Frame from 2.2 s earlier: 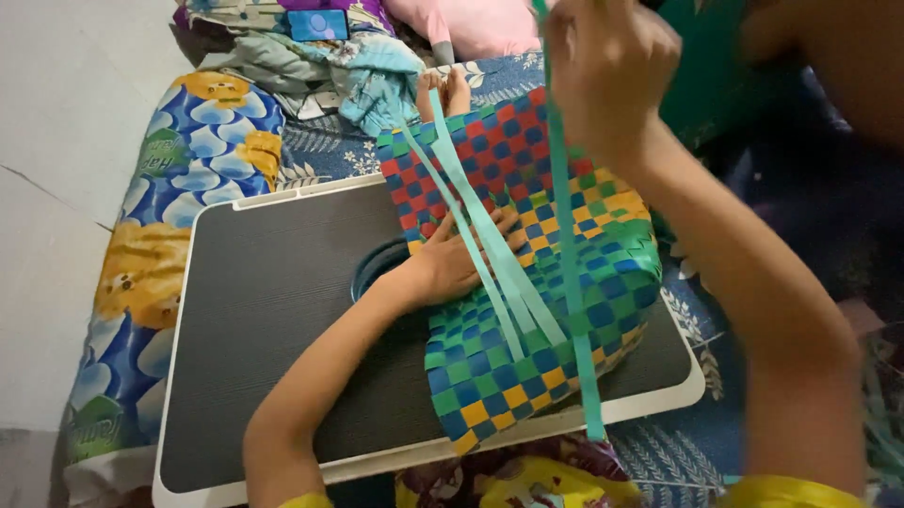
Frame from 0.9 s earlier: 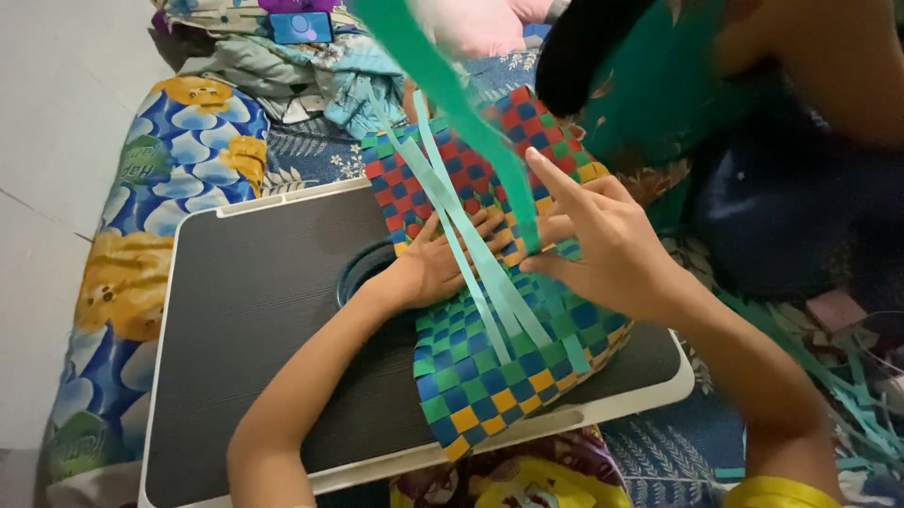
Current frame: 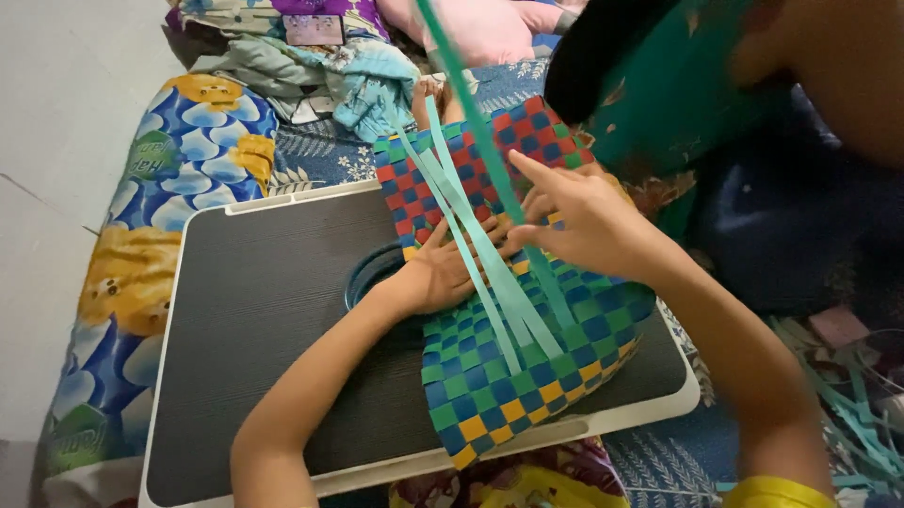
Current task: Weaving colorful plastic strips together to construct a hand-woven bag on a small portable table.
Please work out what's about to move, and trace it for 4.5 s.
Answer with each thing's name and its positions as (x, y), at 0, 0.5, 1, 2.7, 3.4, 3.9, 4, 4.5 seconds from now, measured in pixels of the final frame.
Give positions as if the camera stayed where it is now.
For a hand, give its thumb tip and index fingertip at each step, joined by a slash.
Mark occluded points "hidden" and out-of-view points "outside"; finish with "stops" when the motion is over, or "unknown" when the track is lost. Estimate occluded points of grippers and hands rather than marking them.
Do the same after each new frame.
multicolored checkered woven bag: (511, 278) (518, 263) (524, 261) (516, 274) (520, 287) (509, 287) stops
teal plastic strip: (487, 152) (497, 238) stops
teal plastic strip: hidden hidden hidden hidden hidden (767, 373) (767, 370) (775, 352)
left hand: (493, 277)/(517, 244) (497, 280)/(506, 248) (500, 271)/(517, 241) (496, 277)/(515, 246) (430, 321)/(442, 286) (432, 364)/(457, 312) (432, 369)/(459, 318) (433, 382)/(462, 330)

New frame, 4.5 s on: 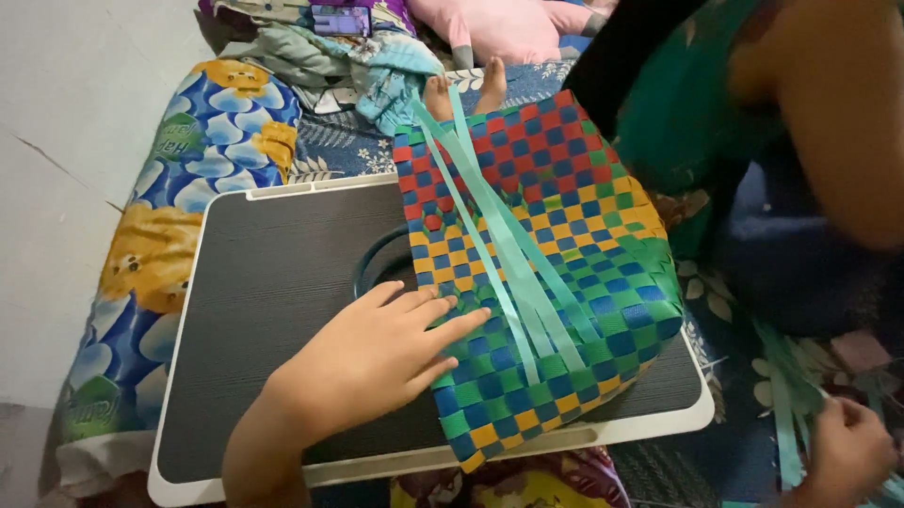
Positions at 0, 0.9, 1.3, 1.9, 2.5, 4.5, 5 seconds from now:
teal plastic strip: (791, 367) (567, 248) (624, 256) (688, 292) (701, 310) hidden (700, 465)
left hand: (453, 364)/(484, 315) (574, 488)/(540, 427) (570, 490)/(542, 426) (537, 411)/(484, 433) (359, 230)/(336, 251) (449, 366)/(461, 357) (488, 419)/(487, 388)
right hand: (838, 404)/(841, 407) (562, 474)/(553, 473) (576, 440)/(576, 428) (626, 399)/(633, 389) (663, 387)/(661, 382) unknown

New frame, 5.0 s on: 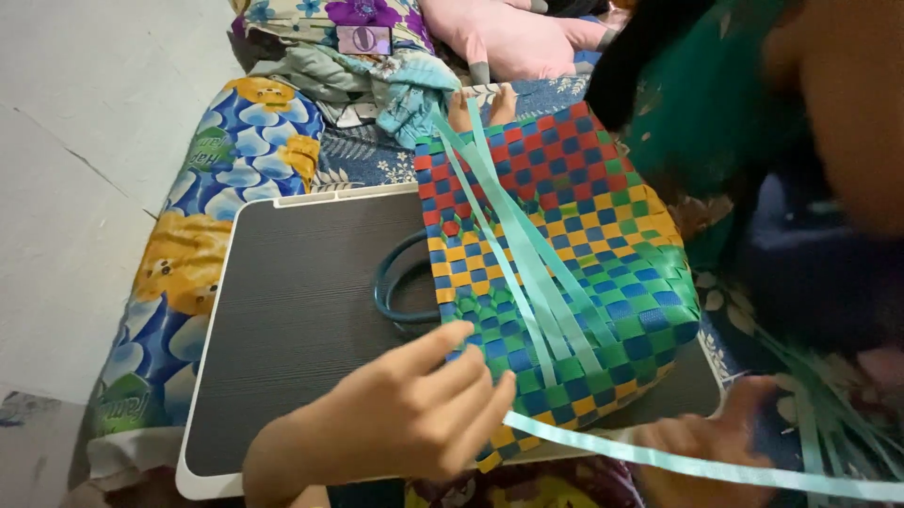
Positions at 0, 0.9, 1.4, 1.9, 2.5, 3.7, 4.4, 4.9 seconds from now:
teal plastic strip: (720, 471) (630, 482) (616, 476) (621, 479) (633, 480) (719, 471) (732, 477) (761, 477)
left hand: (508, 414)/(507, 385) (561, 443)/(552, 396) (547, 400)/(503, 409) (557, 428)/(510, 439) (553, 411)/(514, 422) (524, 417)/(545, 380) (511, 498)/(542, 465) (516, 478)/(503, 458)
right hand: (719, 465)/(716, 384) (672, 507)/outside (644, 502)/outside (606, 497)/(602, 482) (628, 481)/(609, 460) (677, 427)/(665, 416) (696, 439)/(685, 423) (692, 427)/(665, 402)

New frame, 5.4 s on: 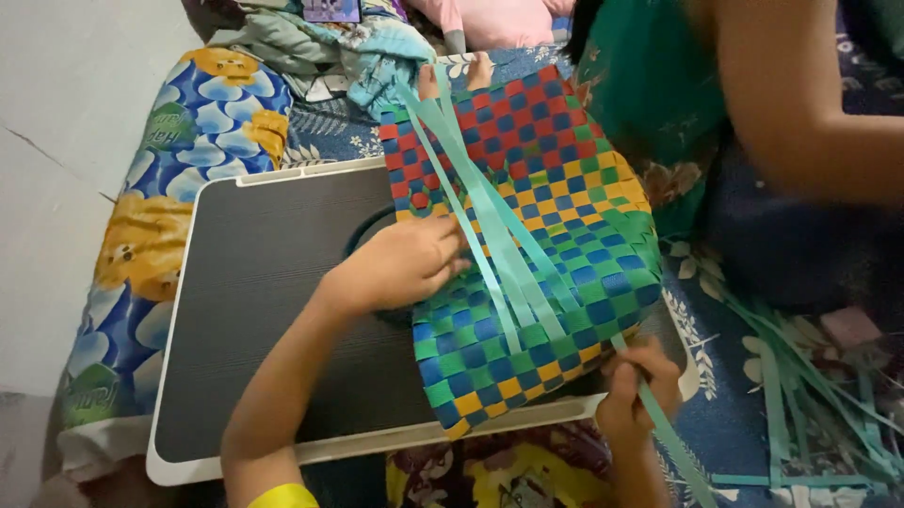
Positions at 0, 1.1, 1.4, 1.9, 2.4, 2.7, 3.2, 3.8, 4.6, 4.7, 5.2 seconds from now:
multicolored checkered woven bag: (520, 247) (501, 284) (498, 286) (483, 292) stops
teal plastic strip: (678, 452) (710, 428) (713, 416) (688, 461) (665, 469) (675, 470) (672, 459) (630, 469) (636, 459) (637, 461) (644, 467)
left hand: (466, 269)/(461, 258) (532, 302)/(565, 257) (536, 309)/(565, 262) (527, 271)/(547, 249) (536, 278)/(561, 247) stops
right hand: (629, 361)/(622, 354) (624, 383)/(608, 398) (658, 396)/(624, 390) (610, 387)/(598, 388) (601, 390)/(610, 363) (609, 384)/(643, 355) (596, 384)/(600, 362) (582, 389)/(576, 374) (621, 420)/(619, 418) (613, 414)/(613, 406) (615, 430)/(640, 447)

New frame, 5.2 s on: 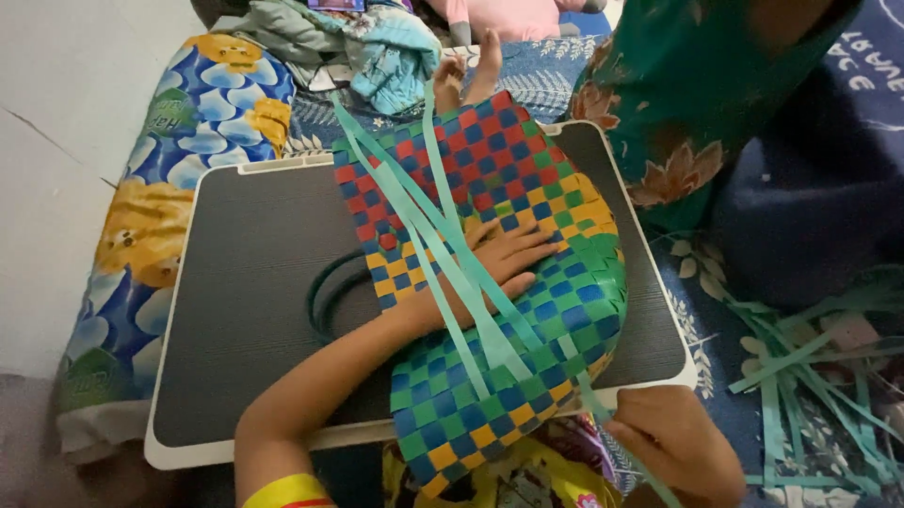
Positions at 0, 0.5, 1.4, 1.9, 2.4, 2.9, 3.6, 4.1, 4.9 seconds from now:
teal plastic strip: (636, 463) (658, 469) (627, 464) (622, 465) (603, 472) (630, 427) (622, 406) (590, 397) (569, 360)
right hand: (607, 426)/(632, 443) (601, 380)/(603, 389) (594, 402)/(623, 441) (587, 393)/(623, 438) (577, 370)/(594, 421) (597, 401)/(620, 434) (609, 401)/(628, 422) (585, 408)/(599, 425) (618, 439)/(637, 458)

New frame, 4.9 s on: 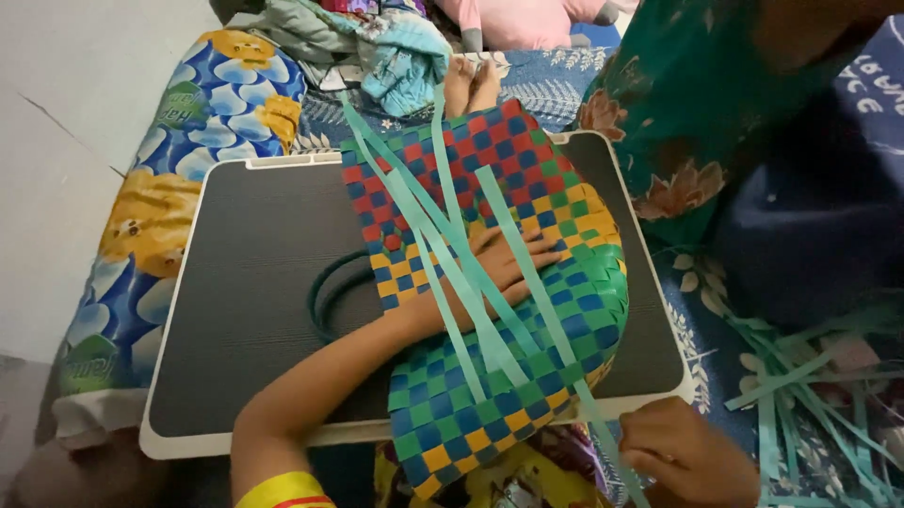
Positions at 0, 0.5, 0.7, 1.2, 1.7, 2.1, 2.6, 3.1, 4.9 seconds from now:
teal plastic strip: (572, 367) (571, 365) (569, 362) (568, 356) (567, 357) (555, 357) (550, 356) (542, 349) (570, 331)
right hand: (618, 448)/(637, 468) (587, 431)/(602, 433) (587, 439)/(599, 445) (612, 420)/(629, 446) (623, 453)/(643, 479) (621, 422)/(643, 461) (606, 404)/(632, 438) (603, 393)/(609, 410) (578, 425)/(595, 448)

